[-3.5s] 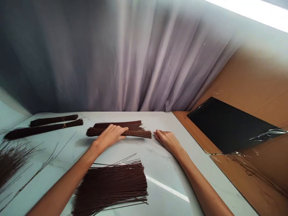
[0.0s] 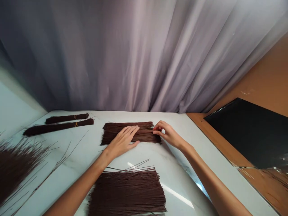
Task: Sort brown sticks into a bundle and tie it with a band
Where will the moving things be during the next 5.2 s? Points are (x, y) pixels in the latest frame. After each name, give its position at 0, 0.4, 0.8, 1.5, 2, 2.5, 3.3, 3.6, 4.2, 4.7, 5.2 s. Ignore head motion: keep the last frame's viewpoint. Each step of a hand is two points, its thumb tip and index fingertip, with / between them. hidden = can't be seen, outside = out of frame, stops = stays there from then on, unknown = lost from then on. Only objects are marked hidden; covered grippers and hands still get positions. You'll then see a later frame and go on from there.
slim bundle of brown sticks: (129, 126) (134, 130) (134, 129) (133, 129) (136, 127) (134, 129) (135, 125) (129, 125) hidden hidden hidden
yellow rubber band: hidden (157, 128) (158, 129) (160, 129) (158, 126) (159, 130) (163, 126) (162, 126) (160, 127) (159, 128) (155, 122)
left hand: (140, 142)/(140, 128) (140, 133)/(138, 130) (139, 133)/(137, 130) (141, 133)/(139, 132) (140, 131)/(138, 132) (139, 132)/(135, 133) (137, 129)/(134, 134) (131, 128)/(127, 133) (158, 146)/(154, 128) (158, 131)/(161, 130) (155, 122)/(154, 129)
right hand: (153, 131)/(154, 132) (157, 131)/(157, 129) (156, 134)/(152, 126) (161, 132)/(160, 132) (158, 127)/(154, 121) (162, 132)/(159, 132) (163, 128)/(156, 124) (169, 125)/(166, 123) (162, 132)/(161, 129) (164, 129)/(161, 118) (167, 128)/(158, 124)

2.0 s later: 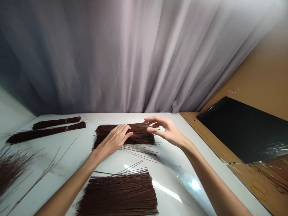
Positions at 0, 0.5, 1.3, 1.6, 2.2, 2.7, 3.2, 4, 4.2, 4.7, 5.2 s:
slim bundle of brown sticks: (128, 128) (127, 131) (128, 127) (122, 127) hidden hidden hidden hidden hidden hidden hidden
yellow rubber band: (149, 127) (151, 131) (154, 127) (153, 127) (150, 129) (147, 130) (140, 124) (130, 120) (140, 125) (140, 128) (136, 122)
left hand: (133, 133)/(131, 134) (131, 134)/(128, 135) (130, 131)/(126, 135) (123, 130)/(120, 135) (148, 147)/(145, 129) (145, 133)/(148, 132) (141, 124)/(141, 131) (133, 115)/(135, 123) (138, 117)/(141, 126) (140, 121)/(141, 130) (134, 116)/(135, 124)
right hand: (149, 128)/(145, 122) (153, 133)/(151, 133) (153, 129)/(148, 125) (160, 125)/(157, 124) (151, 133)/(151, 130) (151, 131)/(149, 120) (152, 130)/(143, 126) (157, 128)/(147, 124) (146, 131)/(139, 127) (144, 131)/(142, 132) (150, 120)/(152, 118)

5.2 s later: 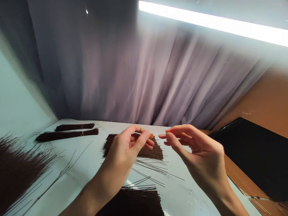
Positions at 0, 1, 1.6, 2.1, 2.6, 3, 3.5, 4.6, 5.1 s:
yellow rubber band: (152, 137) (158, 140) (156, 142) (157, 140) (154, 137) (154, 140) (155, 136) (160, 147) (255, 202)
left hand: (150, 131)/(150, 138) (154, 136)/(154, 146) (154, 136)/(155, 145) (162, 142)/(159, 143) (153, 132)/(154, 140) (154, 133)/(145, 132) (162, 139)/(162, 141) (149, 135)/(148, 141) (142, 165)/(143, 163)
right hand: (165, 137)/(166, 134) (166, 139)/(164, 140) (163, 142)/(159, 144) (160, 139)/(158, 145) (163, 140)/(159, 143) (161, 141)/(158, 142) (164, 139)/(160, 138) (166, 144)/(164, 139) (260, 210)/(256, 207)

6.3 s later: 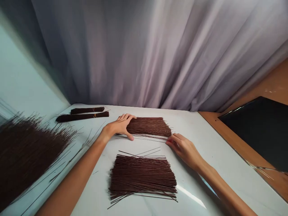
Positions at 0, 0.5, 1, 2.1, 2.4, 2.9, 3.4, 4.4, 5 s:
left hand: (133, 140)/(137, 120) (138, 129)/(140, 121) (148, 132)/(146, 127) (135, 132)/(129, 120) (141, 139)/(140, 136) (150, 160)/(147, 160) (150, 153)/(148, 156) (144, 131)/(142, 135) (144, 129)/(142, 132)
right hand: (169, 141)/(169, 144) (165, 132)/(164, 133) (152, 154)/(152, 155) (170, 128)/(172, 128) (160, 140)/(160, 139) (158, 151)/(159, 152) (154, 127)/(153, 129) (160, 127)/(159, 129) (189, 114)/(189, 118)

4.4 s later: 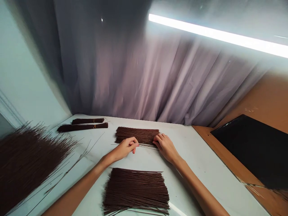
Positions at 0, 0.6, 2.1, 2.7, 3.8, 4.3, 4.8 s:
thin bent brown stick: hidden (167, 130) (152, 148) (163, 167) (160, 165) (163, 161) (164, 162)
left hand: (140, 144)/(138, 148) (140, 141)/(138, 145) (150, 145)/(148, 150) (161, 168)/(156, 174) (159, 160)/(155, 167) (154, 156)/(152, 161) (153, 159)/(149, 165)
right hand: (155, 140)/(155, 142) (180, 129)/(180, 133) (163, 162)/(160, 166) (166, 154)/(166, 160) (165, 170)/(159, 174) (180, 160)/(179, 165) (182, 157)/(181, 164)

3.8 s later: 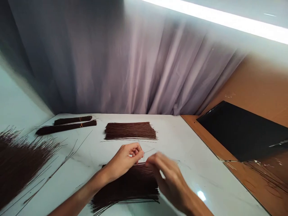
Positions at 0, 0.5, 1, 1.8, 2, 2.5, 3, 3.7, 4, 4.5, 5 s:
thin bent brown stick: (144, 157) (146, 152) (147, 153) (143, 148) (140, 141) (150, 143) (170, 145) (204, 149) (206, 151) stops
left hand: (147, 152)/(143, 159) (142, 148)/(140, 153) (142, 151)/(138, 157) (139, 146)/(137, 152) (135, 142)/(133, 147) (140, 144)/(138, 150) (153, 155)/(151, 161) (138, 169)/(134, 169) (137, 164)/(135, 170) (132, 145)/(130, 151) (136, 156)/(133, 160)
right hand: (152, 160)/(147, 164) (167, 149)/(167, 153) (169, 146)/(169, 152) (148, 140)/(143, 135) (151, 140)/(146, 140) (156, 147)/(152, 150) (158, 146)/(154, 152) (190, 131)/(194, 138) (165, 144)/(163, 144) (149, 140)/(148, 141) (147, 142)/(147, 144)

